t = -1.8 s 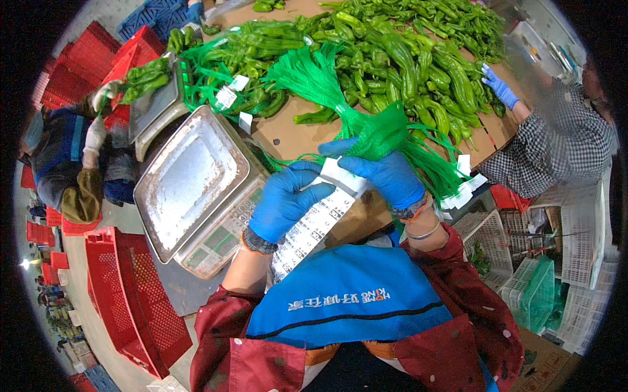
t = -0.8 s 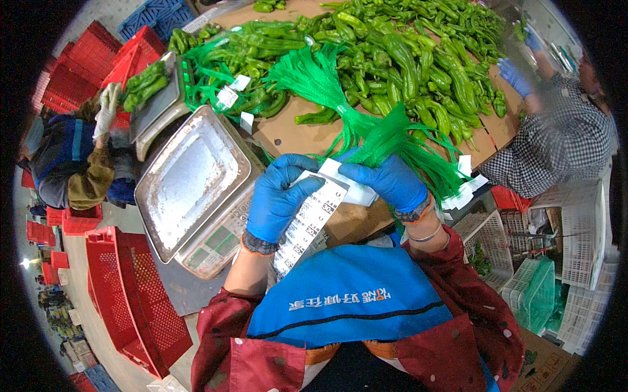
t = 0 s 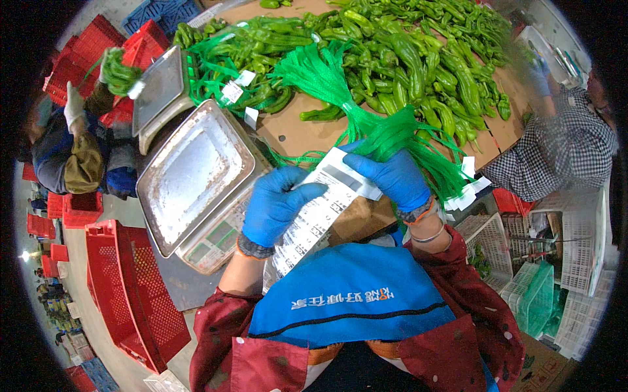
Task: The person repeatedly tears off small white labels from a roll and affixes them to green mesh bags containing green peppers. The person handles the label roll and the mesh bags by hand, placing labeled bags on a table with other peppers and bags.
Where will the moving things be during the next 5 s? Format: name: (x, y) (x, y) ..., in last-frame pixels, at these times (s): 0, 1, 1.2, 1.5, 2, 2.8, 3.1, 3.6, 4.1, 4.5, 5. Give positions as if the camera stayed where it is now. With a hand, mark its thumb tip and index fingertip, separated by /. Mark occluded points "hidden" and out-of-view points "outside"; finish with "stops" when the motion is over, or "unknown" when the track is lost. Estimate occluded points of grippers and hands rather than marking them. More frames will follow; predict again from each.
strip of white printed labels: (308, 221) (314, 215) (313, 217) (313, 219) (310, 216) (311, 220) (297, 213) (303, 219) (295, 212) (292, 210) (260, 202)
left hand: (321, 192)/(316, 185) (327, 179)/(321, 175) (329, 180)/(319, 178) (327, 178)/(306, 188) (317, 193)/(311, 190) (317, 191)/(320, 179) (296, 183)/(299, 175) (308, 199)/(309, 184) (288, 180)/(297, 170) (292, 176)/(302, 171) (247, 144)/(249, 134)
right hand: (349, 162)/(345, 152) (344, 164)/(350, 169) (344, 173)/(342, 172) (340, 187)/(336, 175) (350, 171)/(351, 161) (345, 194)/(348, 187) (354, 193)/(350, 190) (339, 193)/(332, 180) (340, 203)/(330, 187) (343, 198)/(344, 190) (374, 157)/(377, 155)

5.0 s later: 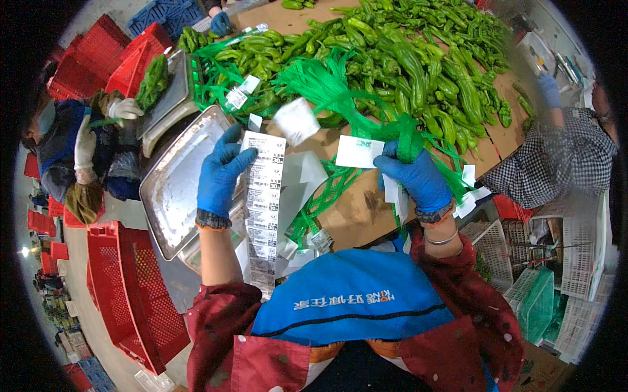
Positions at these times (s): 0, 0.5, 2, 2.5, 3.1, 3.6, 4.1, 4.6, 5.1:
strip of white printed labels: (263, 208) (288, 227) (303, 226) (301, 225) (303, 227) (281, 236) (255, 223) (299, 222) (306, 235)
left hand: (252, 151)/(253, 141) (291, 174)/(288, 164) (305, 199)/(303, 197) (302, 196)/(302, 194) (303, 197)/(297, 194) (293, 211)/(294, 198) (243, 172)/(242, 162) (302, 188)/(298, 174) (318, 209)/(314, 198)
right hand: (376, 166)/(378, 164) (325, 197)/(326, 188) (317, 180)/(310, 169) (320, 184)/(313, 172) (320, 192)/(316, 179) (325, 177)/(321, 162) (373, 194)/(368, 192) (318, 192)/(317, 177) (337, 138)/(326, 135)

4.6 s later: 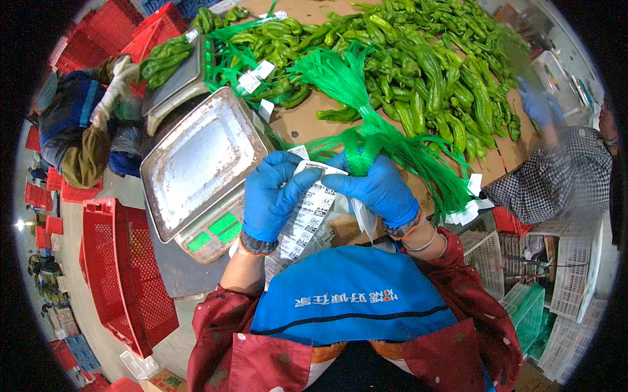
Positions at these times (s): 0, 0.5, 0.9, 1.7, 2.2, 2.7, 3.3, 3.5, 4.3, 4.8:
strip of white printed labels: (306, 214) (313, 227) (320, 222) (320, 209) (318, 213) (299, 225) (293, 203) (293, 206) (287, 220) (289, 244)
bundle of green mesh bags: (375, 123) (375, 121) (375, 125) (376, 126) (375, 124) (376, 122) (374, 122) (373, 120) (361, 120) (321, 111)
left hand: (312, 179)/(310, 164) (328, 202)/(324, 191) (333, 196)/(331, 189) (326, 179)/(324, 168) (326, 175)/(319, 175) (316, 201)/(312, 193) (306, 165)/(307, 159) (304, 168)/(304, 159) (299, 166)/(281, 145) (284, 188)/(278, 183)
right hand: (329, 185)/(329, 170) (354, 132)/(342, 128) (347, 164)/(336, 155) (342, 162)/(343, 164) (336, 175)/(341, 172) (351, 160)/(355, 157) (355, 188)/(349, 174) (343, 191)/(332, 169) (326, 185)/(326, 179) (308, 195)/(305, 186)

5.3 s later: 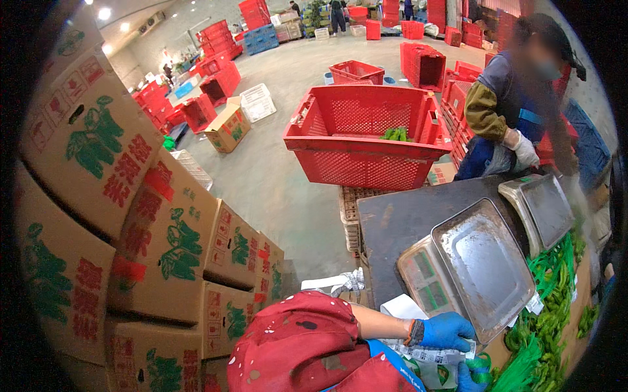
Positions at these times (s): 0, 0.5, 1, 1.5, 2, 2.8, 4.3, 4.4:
strip of white printed labels: (427, 354) (430, 346) (429, 356) (424, 366) (422, 366) (434, 370) (433, 370) (429, 372)
bundle of green mesh bags: (518, 367) (526, 349) (512, 380) outside outside stops
left hand: (466, 349)/(465, 341) (459, 339)/(459, 332) (452, 356)/(455, 350) (434, 371)/(441, 368) (436, 372)/(445, 371) (449, 379)/(454, 376) stops
right hand: (461, 365)/(464, 361) (469, 365)/(478, 350) (460, 364)/(465, 355) (439, 379)/(447, 368) (451, 386)/(460, 374) outside/(460, 382) outside/(462, 391) outside/(460, 390)

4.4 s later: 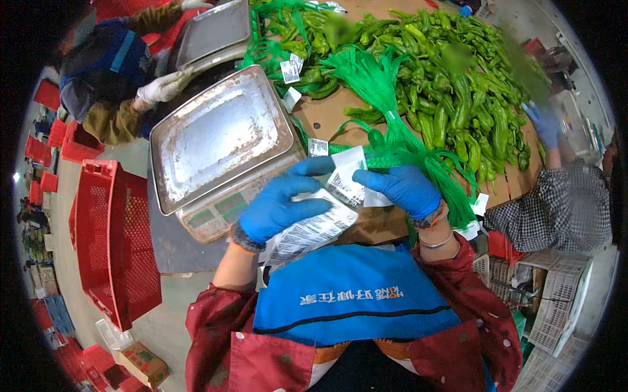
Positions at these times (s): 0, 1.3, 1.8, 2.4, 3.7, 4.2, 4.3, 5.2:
strip of white printed labels: (310, 229) (296, 220) (308, 223) (315, 220) (315, 222) (296, 235) (297, 234) (288, 220)
left hand: (324, 206)/(326, 190) (309, 189)/(305, 178) (314, 210)/(313, 194) (326, 201)/(326, 191) (329, 199)/(328, 188) (307, 217)/(308, 206) (309, 214)/(312, 204) (288, 186)/(288, 182)
right hand: (359, 181)/(360, 169) (335, 211)/(331, 200) (346, 192)/(348, 184) (351, 210)/(349, 200) (338, 200)/(337, 189) (360, 170)/(359, 164) (351, 179)/(351, 172) (344, 190)/(347, 167)

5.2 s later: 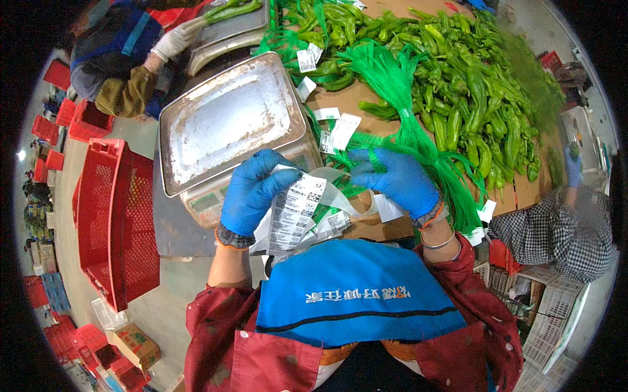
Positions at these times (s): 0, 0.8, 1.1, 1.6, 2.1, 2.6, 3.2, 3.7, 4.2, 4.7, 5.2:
strip of white printed labels: (293, 211) (311, 208) (303, 206) (328, 207) (327, 204) (326, 210) (309, 219) (254, 226) (285, 217) (267, 207) (156, 267)
single green mesh bag with white tag: hidden hidden hidden hidden hidden hidden (424, 215) (419, 216) (418, 227) (439, 236) (437, 201)
left hand: (296, 176)/(297, 172) (318, 181)/(313, 175) (313, 174)/(314, 169) (338, 188)/(337, 183) (336, 183)/(335, 179) (335, 186)/(329, 183) (315, 200)/(315, 195) (240, 184)/(242, 176) (271, 174)/(274, 175) (250, 165)/(261, 161) (65, 201)/(73, 186)
right hand: (353, 185)/(357, 162) (339, 188)/(334, 174) (348, 166)/(340, 157) (355, 161)/(343, 158) (354, 164)/(347, 166) (351, 173)/(346, 159) (335, 204)/(331, 188) (420, 237)/(428, 228) (430, 237)/(426, 235) (423, 247)/(417, 241) (430, 207)/(416, 202)

